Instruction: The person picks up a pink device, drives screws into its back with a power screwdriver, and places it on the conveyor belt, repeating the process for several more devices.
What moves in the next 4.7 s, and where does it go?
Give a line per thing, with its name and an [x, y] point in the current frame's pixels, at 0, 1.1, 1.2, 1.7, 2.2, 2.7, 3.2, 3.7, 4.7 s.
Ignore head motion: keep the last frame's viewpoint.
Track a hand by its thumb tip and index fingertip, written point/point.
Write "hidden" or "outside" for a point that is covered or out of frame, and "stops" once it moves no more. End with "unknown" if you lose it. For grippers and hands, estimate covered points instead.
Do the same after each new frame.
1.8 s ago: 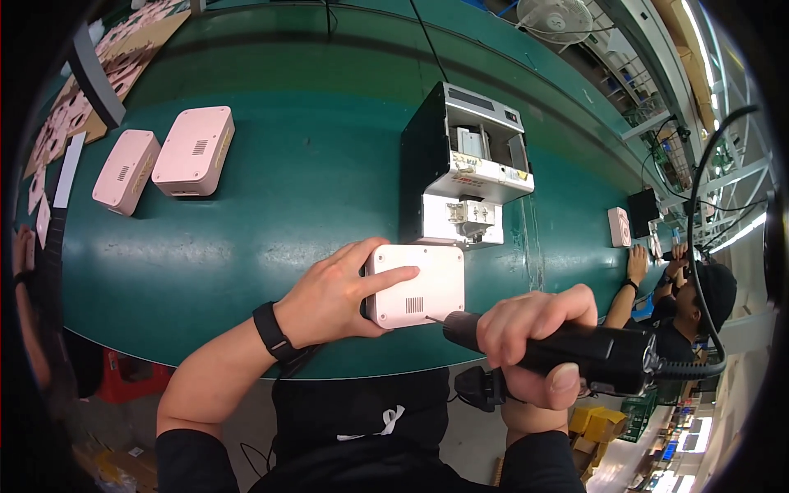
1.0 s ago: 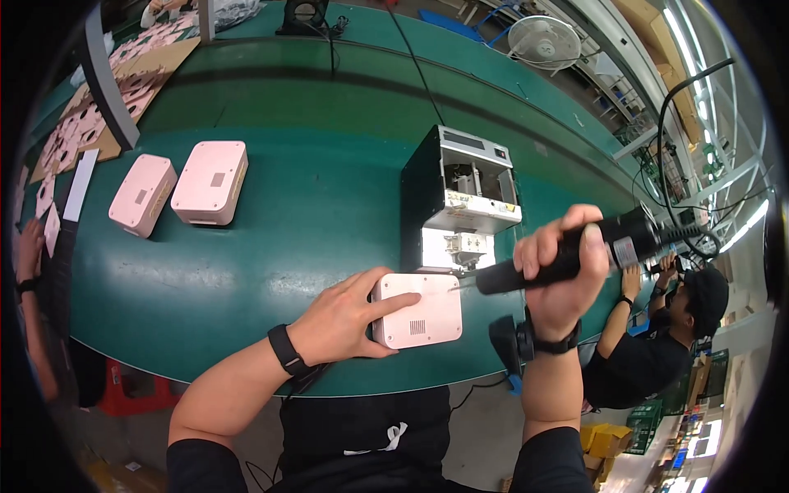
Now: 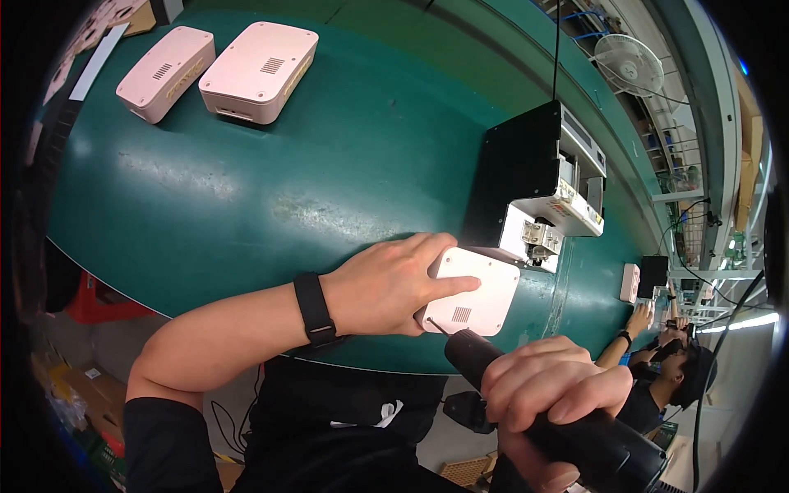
black power screwdriver: [561, 415] [580, 430] [598, 448] [524, 457] [510, 457] [530, 457] [543, 437] [538, 438] [547, 429]
pink device: [471, 292] [473, 294] [473, 295] [525, 322] [574, 318] [622, 279] stops
pink device: [259, 70] [259, 70] [259, 70] [259, 70] [259, 70] [259, 70] [259, 70] [278, 80] [450, 139]
pink device: [165, 73] [165, 73] [165, 73] [165, 73] [165, 73] [165, 73] [165, 73] [207, 77] [369, 102]
pink device: hidden hidden hidden hidden hidden [109, 82] [109, 82] [149, 72] [232, 144]
left hand: [429, 319]/[477, 282] [429, 321]/[480, 282] [425, 322]/[479, 282] [429, 338]/[478, 289] [554, 281]/[527, 302] [539, 304]/[521, 307] [245, 70]/[220, 34] [197, 76]/[170, 54] [230, 184]/[223, 123]
right hand: outside/[580, 401] outside/[617, 440] outside/[629, 456] [484, 477]/[519, 445] [478, 475]/[510, 447] [504, 489]/[530, 451] [528, 468]/[544, 425] [516, 463]/[541, 417] [537, 455]/[544, 410]

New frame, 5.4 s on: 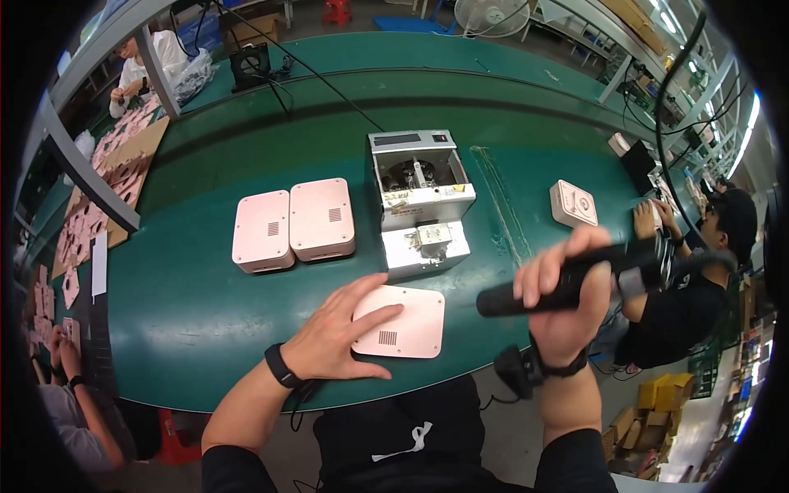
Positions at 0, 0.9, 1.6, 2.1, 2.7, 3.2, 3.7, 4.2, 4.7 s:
black power screwdriver: [570, 281] [530, 242] [522, 254] [520, 252] [516, 244] [523, 212] [482, 231] [479, 227] [531, 203]
left hand: [389, 368]/[406, 310] [385, 369]/[399, 300] stops
right hand: [596, 270]/[570, 244] [527, 219]/[512, 209] [517, 237]/[504, 226] [511, 237]/[502, 227] [506, 236]/[495, 223] [514, 183]/[498, 180] [461, 216]/[453, 203] [454, 211]/[449, 204] [534, 171]/[516, 168]

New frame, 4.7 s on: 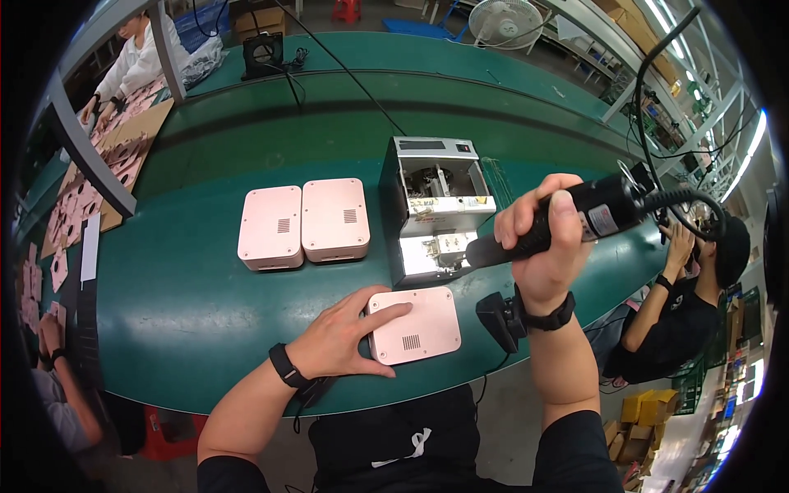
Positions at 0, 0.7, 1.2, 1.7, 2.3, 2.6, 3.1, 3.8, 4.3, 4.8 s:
black power screwdriver: [555, 223] [471, 254] [457, 257] [562, 238] [562, 274] [556, 298] [550, 333] [529, 362] [566, 343] [553, 306]
left hand: [391, 373]/[410, 307] [390, 368]/[409, 310] [387, 366]/[410, 315] [380, 359]/[404, 300] [380, 357]/[404, 299] [378, 358]/[401, 300] [403, 360]/[411, 331] [400, 360]/[406, 348] [397, 368]/[405, 302] [385, 363]/[398, 294]
right hand: [562, 193]/[542, 188] [436, 256]/[431, 227] [400, 261]/[411, 234] [567, 216]/[541, 200] [571, 249]/[546, 240] [574, 287]/[545, 270] [620, 332]/[559, 299] [586, 419]/[539, 330] [601, 375]/[569, 306] [562, 304]/[541, 280]

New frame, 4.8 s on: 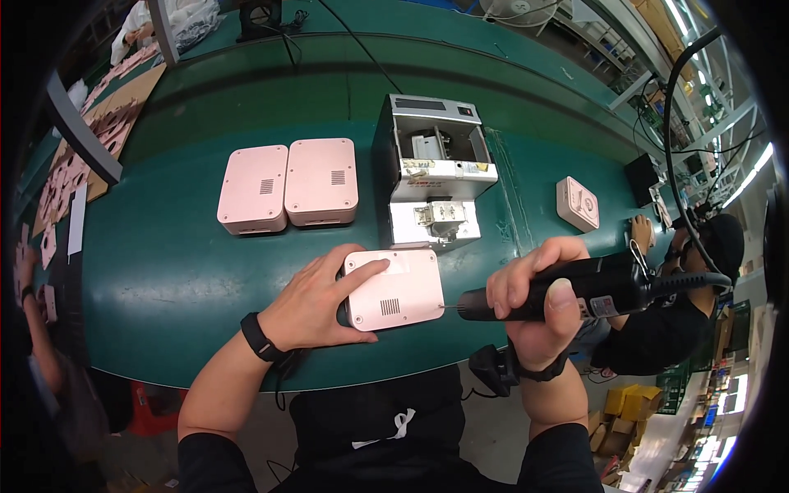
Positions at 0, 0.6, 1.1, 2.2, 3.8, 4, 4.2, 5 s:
black power screwdriver: [557, 291] [545, 299] [584, 244] [517, 279] [527, 318] [521, 321] [516, 318] [514, 317]
left hand: [369, 338]/[385, 264] [364, 332]/[385, 265] [366, 339]/[384, 265] [368, 335]/[387, 263] [377, 333]/[409, 302] [373, 332]/[408, 287] [374, 333]/[400, 264] [377, 336]/[391, 255]
right hand: [569, 289]/[545, 260] [542, 299]/[525, 266] [604, 223]/[574, 202] [548, 263]/[498, 244] [569, 337]/[530, 271] [559, 342]/[522, 275] [550, 339]/[516, 276] [544, 337]/[514, 275]

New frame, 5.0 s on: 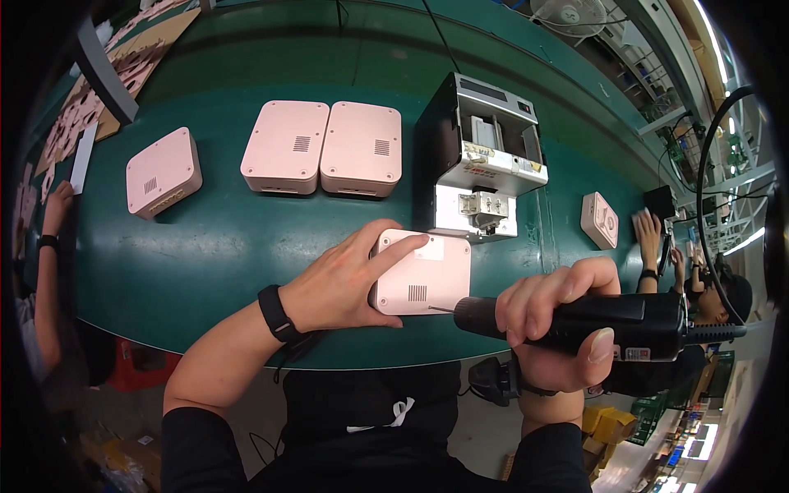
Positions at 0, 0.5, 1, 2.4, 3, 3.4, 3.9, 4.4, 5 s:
black power screwdriver: [572, 324] [564, 321] [611, 298] [540, 284] [525, 309] [513, 351] [503, 353] [599, 401] [542, 424]
pink device: [422, 272] [421, 271] [431, 279] [425, 273] [426, 272] [430, 274] [429, 275] [431, 281] [563, 273]
left hand: [395, 321]/[428, 239] [400, 315]/[428, 249] [399, 325]/[423, 252] [401, 319]/[432, 249] [404, 316]/[434, 251] [407, 314]/[434, 253] [411, 311]/[435, 255] [400, 319]/[423, 250] [555, 235]/[541, 259]
right hand: [607, 348]/[569, 282] [601, 337]/[564, 288] [647, 293]/[607, 255] [607, 283]/[538, 226] [585, 332]/[526, 250] [554, 445]/[542, 313] [542, 430]/[536, 327] [616, 471]/[642, 380] [508, 434]/[540, 402]

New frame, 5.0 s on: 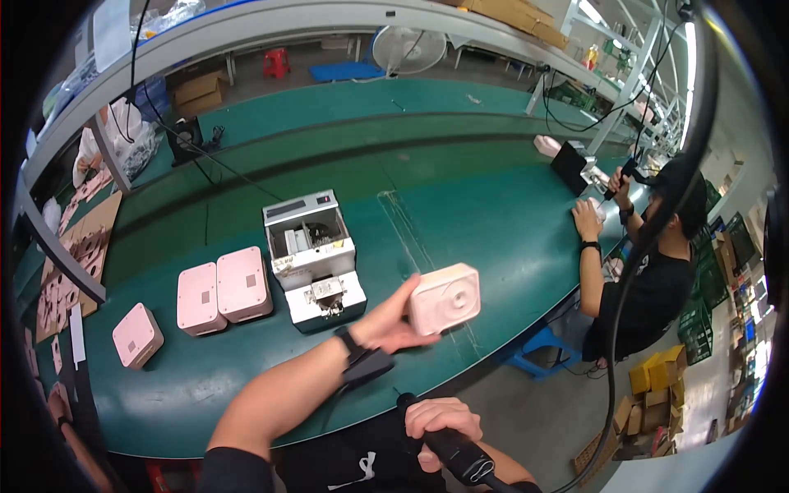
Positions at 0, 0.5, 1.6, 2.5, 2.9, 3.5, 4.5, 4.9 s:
black power screwdriver: [446, 444] [473, 392] [416, 296] [360, 245] [364, 270] [363, 283] [356, 248] [317, 280]
pink device: [444, 299] [471, 217] [471, 217] hidden hidden hidden hidden hidden
pink device: [137, 335] [137, 335] [323, 369] [318, 363] stops
left hand: [417, 273]/[436, 294] [282, 343]/[270, 321] [315, 411]/[319, 356] [308, 405]/[304, 349] stops
right hand: [411, 460]/[429, 425] [479, 407]/[474, 379] [409, 273]/[410, 257] [340, 212]/[344, 212] [344, 249]/[349, 244] [345, 272]/[349, 260] [341, 218]/[341, 219] [302, 268]/[304, 255]

